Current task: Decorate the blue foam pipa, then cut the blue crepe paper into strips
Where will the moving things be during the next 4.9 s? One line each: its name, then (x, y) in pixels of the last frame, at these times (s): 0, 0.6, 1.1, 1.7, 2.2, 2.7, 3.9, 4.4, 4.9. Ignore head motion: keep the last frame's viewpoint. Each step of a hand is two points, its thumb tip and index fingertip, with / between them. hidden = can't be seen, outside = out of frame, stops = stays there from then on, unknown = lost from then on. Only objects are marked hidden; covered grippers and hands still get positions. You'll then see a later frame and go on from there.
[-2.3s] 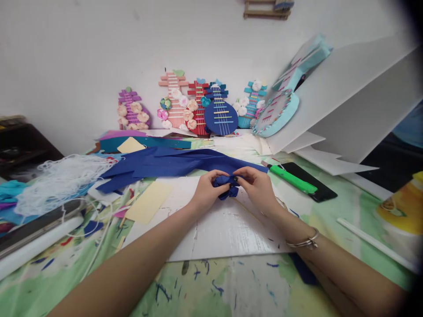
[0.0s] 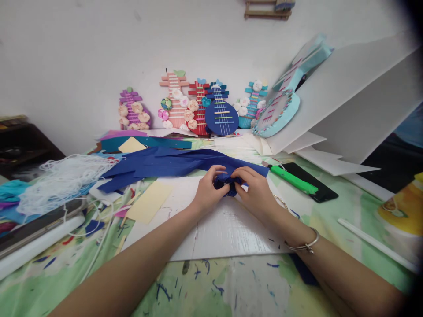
blue crepe paper flower: (227, 184) (228, 190) (227, 192) (226, 193) (223, 186) (226, 185) (227, 191) (229, 194) (230, 185)
left hand: (228, 186)/(226, 171) (227, 186)/(230, 188) (227, 191)/(230, 191) (223, 193)/(227, 176) (221, 181)/(216, 170) (224, 185)/(229, 175) (226, 185)/(225, 183) (227, 187)/(227, 181) (222, 169)/(227, 172)
right hand: (240, 183)/(230, 180) (238, 186)/(231, 183) (235, 189)/(227, 188) (236, 191)/(226, 188) (238, 183)/(231, 177) (232, 185)/(230, 178) (231, 184)/(226, 181) (234, 187)/(229, 186) (239, 181)/(233, 177)

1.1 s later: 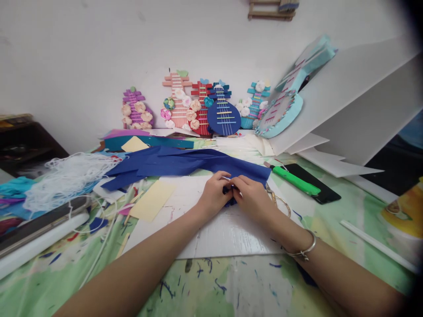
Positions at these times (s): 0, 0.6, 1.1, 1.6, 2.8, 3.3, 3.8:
left hand: (230, 191)/(233, 192) (226, 192)/(230, 177) (223, 181)/(219, 170) (227, 185)/(231, 175) (228, 185)/(228, 183) (229, 187)/(230, 181) (225, 169)/(230, 172)
right hand: (238, 189)/(230, 189) (238, 191)/(229, 189) (240, 183)/(234, 177) (235, 186)/(232, 179) (234, 185)/(229, 181) (236, 187)/(232, 186) (241, 181)/(235, 177)

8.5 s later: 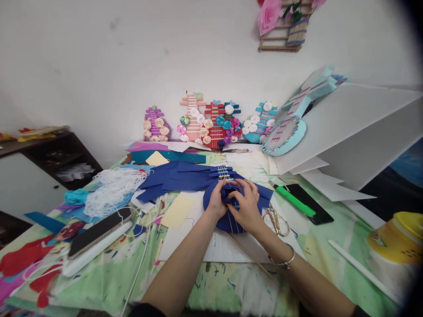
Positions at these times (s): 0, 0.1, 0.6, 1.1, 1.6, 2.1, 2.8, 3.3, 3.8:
blue crepe paper flower: (229, 194) (229, 194) (227, 193) (225, 192) (227, 192) (226, 192) (230, 196) (230, 195) (218, 197)
left hand: (226, 179)/(235, 185) (226, 180)/(234, 185) (221, 179)/(228, 183) (219, 179)/(228, 182) (221, 179)/(229, 184) (221, 180)/(230, 184) (223, 178)/(236, 183) (225, 181)/(236, 184) (223, 200)/(222, 186)
right hand: (231, 202)/(229, 199) (231, 202)/(230, 200) (228, 200)/(228, 202) (228, 203)/(224, 204) (232, 203)/(228, 204) (229, 204)/(226, 199) (246, 196)/(239, 187) (246, 198)/(241, 189) (306, 241)/(294, 223)

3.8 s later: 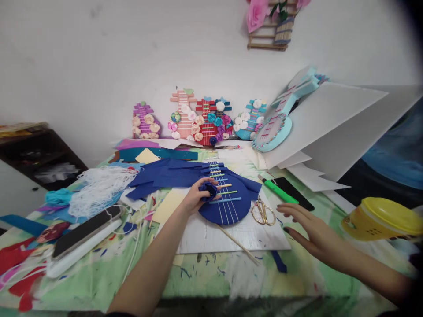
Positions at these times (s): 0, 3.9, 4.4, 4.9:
blue crepe paper flower: (208, 191) (182, 209) stops
left hand: (213, 194)/(213, 181) (179, 210)/(184, 206) (179, 212)/(181, 207) (181, 210)/(180, 208)

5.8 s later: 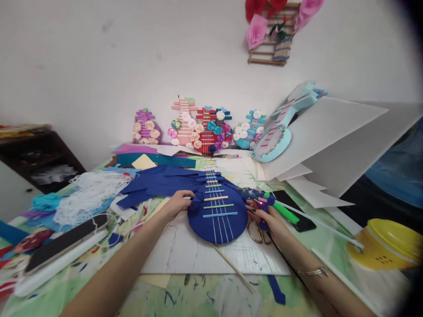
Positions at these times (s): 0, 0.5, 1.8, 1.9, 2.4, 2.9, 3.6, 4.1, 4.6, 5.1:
blue crepe paper flower: (194, 199) (199, 206) (245, 206) (245, 206) (243, 205) (246, 211) (235, 222) (234, 219) stops
dark blue foam pipa: (217, 209) (220, 235) (226, 238) (226, 238) (226, 238) (226, 238) (212, 254) stops
blue hot glue gun: (259, 199) (265, 205) (274, 212) (274, 212) (275, 211) (275, 211) (260, 225) (268, 224) (278, 239) (269, 249)
left hand: (195, 204)/(196, 200) (197, 210)/(198, 208) (235, 204)/(239, 205) (235, 203)/(238, 206) (230, 202)/(235, 202) (231, 214)/(239, 210) (229, 219)/(235, 219) unknown
right hand: (253, 209)/(252, 203) (250, 219)/(253, 205) (258, 220)/(260, 211) (258, 220)/(259, 211) (258, 220)/(259, 212) (257, 218)/(259, 211) (246, 237)/(249, 228) (253, 233)/(256, 226) (269, 252)/(269, 256) (263, 264)/(263, 267)

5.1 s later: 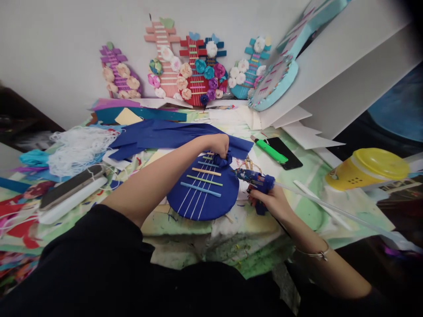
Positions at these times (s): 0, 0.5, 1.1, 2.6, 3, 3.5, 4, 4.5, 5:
blue hot glue gun: (256, 180) (250, 177) (242, 176) (244, 178) (245, 172) stops
right hand: (249, 191)/(250, 194) (245, 185)/(244, 184) (238, 183)/(235, 178) (240, 185)/(240, 183) (240, 181)/(239, 170) (239, 178)/(237, 168) (240, 180)/(237, 169) (241, 180)/(237, 170) (241, 181)/(238, 173)

